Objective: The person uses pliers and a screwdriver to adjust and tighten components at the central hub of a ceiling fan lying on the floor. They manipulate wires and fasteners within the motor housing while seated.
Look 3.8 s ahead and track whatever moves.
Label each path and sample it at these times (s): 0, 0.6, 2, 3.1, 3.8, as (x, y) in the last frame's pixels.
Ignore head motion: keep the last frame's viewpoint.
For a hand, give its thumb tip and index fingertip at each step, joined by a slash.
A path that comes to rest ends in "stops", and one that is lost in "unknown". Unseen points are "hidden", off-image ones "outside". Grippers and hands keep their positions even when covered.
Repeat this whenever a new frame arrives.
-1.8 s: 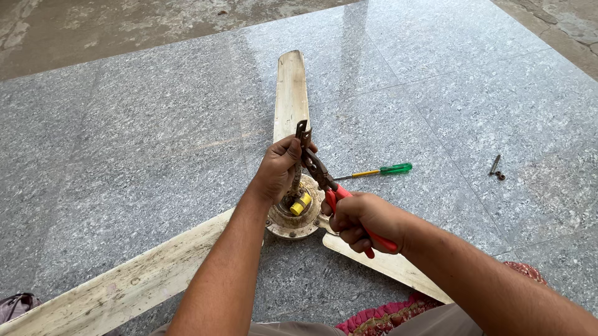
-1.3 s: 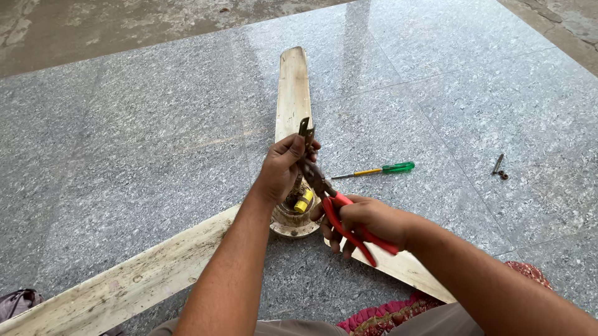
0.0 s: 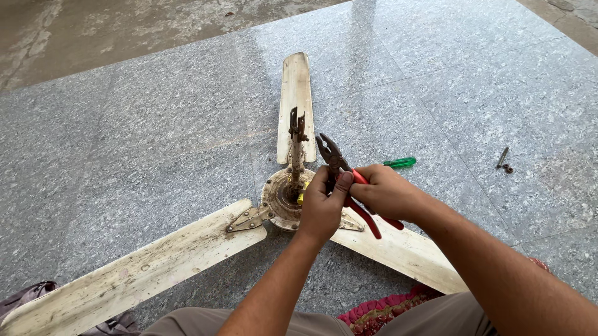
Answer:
left hand: (348, 174)/(347, 180) (351, 183)/(344, 177) (292, 128)/(307, 129) (297, 128)/(313, 132) (316, 157)/(283, 134)

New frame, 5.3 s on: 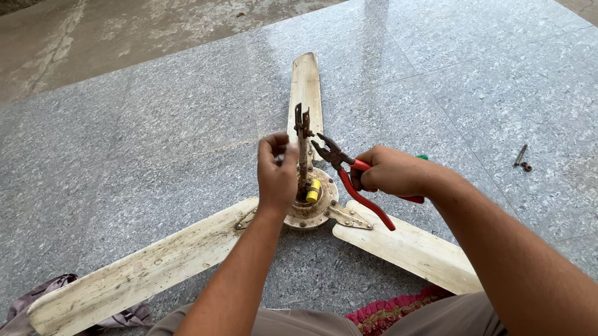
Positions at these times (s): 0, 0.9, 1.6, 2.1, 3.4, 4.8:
left hand: (294, 147)/(289, 141) (297, 126)/(313, 127) (301, 126)/(318, 127) (300, 125)/(318, 128) (306, 127)/(320, 126) (306, 128)/(320, 130)
right hand: (367, 184)/(361, 190) (348, 181)/(338, 173) (349, 179)/(332, 184) (341, 187)/(335, 183) (345, 188)/(347, 182) (353, 181)/(356, 181)

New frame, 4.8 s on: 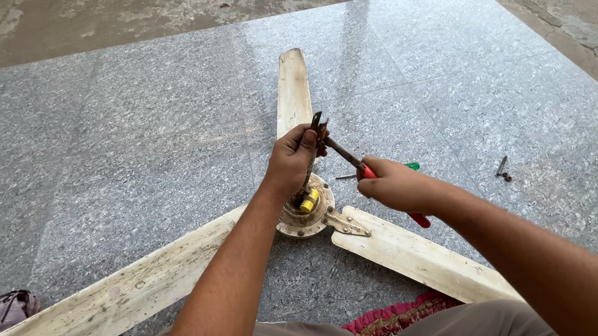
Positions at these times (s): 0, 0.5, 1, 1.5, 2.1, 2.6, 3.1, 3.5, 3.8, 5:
red-handled pliers: (369, 174) (371, 176) (375, 170) (376, 166) (408, 158) (397, 146) (374, 144) (366, 145) (362, 146) (381, 157)
left hand: (316, 132)/(328, 134) (316, 137)/(326, 134) (317, 144)/(311, 129) (334, 163)/(320, 160) (392, 160)/(390, 154) (386, 144)/(383, 146) (362, 141)/(363, 148) (353, 147)/(356, 150) (354, 150)/(355, 151) (300, 139)/(301, 133)
right hand: (362, 189)/(364, 189) (362, 192)/(366, 191) (365, 183)/(370, 179) (366, 177)/(370, 172) (402, 163)/(410, 151) (397, 149)/(397, 139) (374, 137)/(374, 136) (370, 142)/(367, 135) (365, 150)/(361, 139) (317, 137)/(314, 130)

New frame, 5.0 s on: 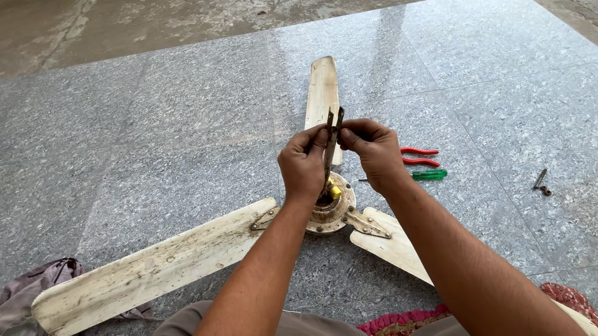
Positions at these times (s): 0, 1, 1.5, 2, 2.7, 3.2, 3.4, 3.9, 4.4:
left hand: (325, 132)/(326, 127) (324, 130)/(327, 128) (326, 135)/(329, 131) (324, 131)/(328, 129) (337, 130)/(332, 125) (341, 123)/(331, 127) (339, 123)/(333, 124) (334, 145)/(329, 138) (326, 186)/(320, 173)
right hand: (342, 132)/(340, 126) (348, 130)/(343, 126) (344, 134)/(342, 127) (346, 131)/(342, 126) (339, 133)/(340, 125) (341, 133)/(340, 124) (342, 133)/(342, 122) (334, 138)/(340, 124) (322, 162)/(325, 155)

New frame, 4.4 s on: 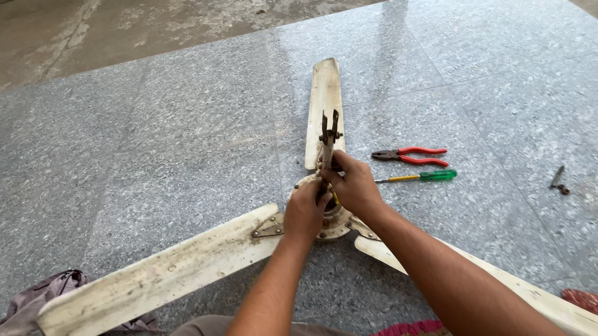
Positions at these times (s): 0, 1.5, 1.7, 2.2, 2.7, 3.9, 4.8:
green-handled screwdriver: (417, 177) (417, 177) (417, 177) (417, 177) (417, 177) (401, 168) (378, 166)
cream three-blade ceiling fan: (323, 205) (321, 197) (324, 195) (330, 190) stops
left hand: (329, 194)/(322, 181) (322, 201)/(310, 179) (332, 207)/(317, 181) (358, 203)/(349, 180) (389, 198)/(384, 175) (378, 172)/(378, 166) (347, 187)/(344, 183)
right hand: (323, 170)/(326, 162) (331, 187)/(331, 163) (333, 199)/(336, 169) (361, 202)/(362, 170) (393, 186)/(400, 162) (398, 176)/(395, 161) (379, 173)/(416, 149)

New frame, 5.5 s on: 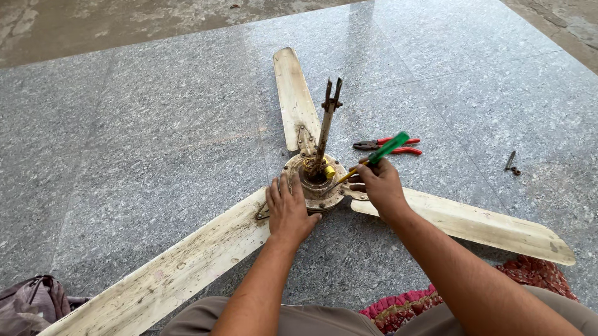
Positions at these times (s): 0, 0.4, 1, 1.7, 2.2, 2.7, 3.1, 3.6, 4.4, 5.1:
green-handled screwdriver: (367, 163) (368, 170) (366, 168) (349, 175) (350, 173) (350, 175) (348, 177) (352, 180) (350, 180) (338, 185)
cream three-blade ceiling fan: (314, 181) (314, 183) (308, 183) (281, 207) (283, 206) (286, 200) stops
left hand: (319, 218)/(292, 174) (299, 220)/(284, 176) (275, 212)/(272, 181) (294, 248)/(257, 189) (300, 248)/(262, 192) (306, 240)/(263, 190) (300, 221)/(281, 203) (311, 190)/(315, 185) (295, 189)/(287, 179) (333, 193)/(333, 177)
right hand: (360, 165)/(361, 163) (359, 174)/(360, 171) (360, 166)/(360, 168) (341, 173)/(343, 176) (339, 175)/(346, 178) (339, 178)/(347, 181) (337, 178)/(346, 181) (340, 181)/(347, 186) (340, 180)/(347, 186) (334, 188)/(338, 185)

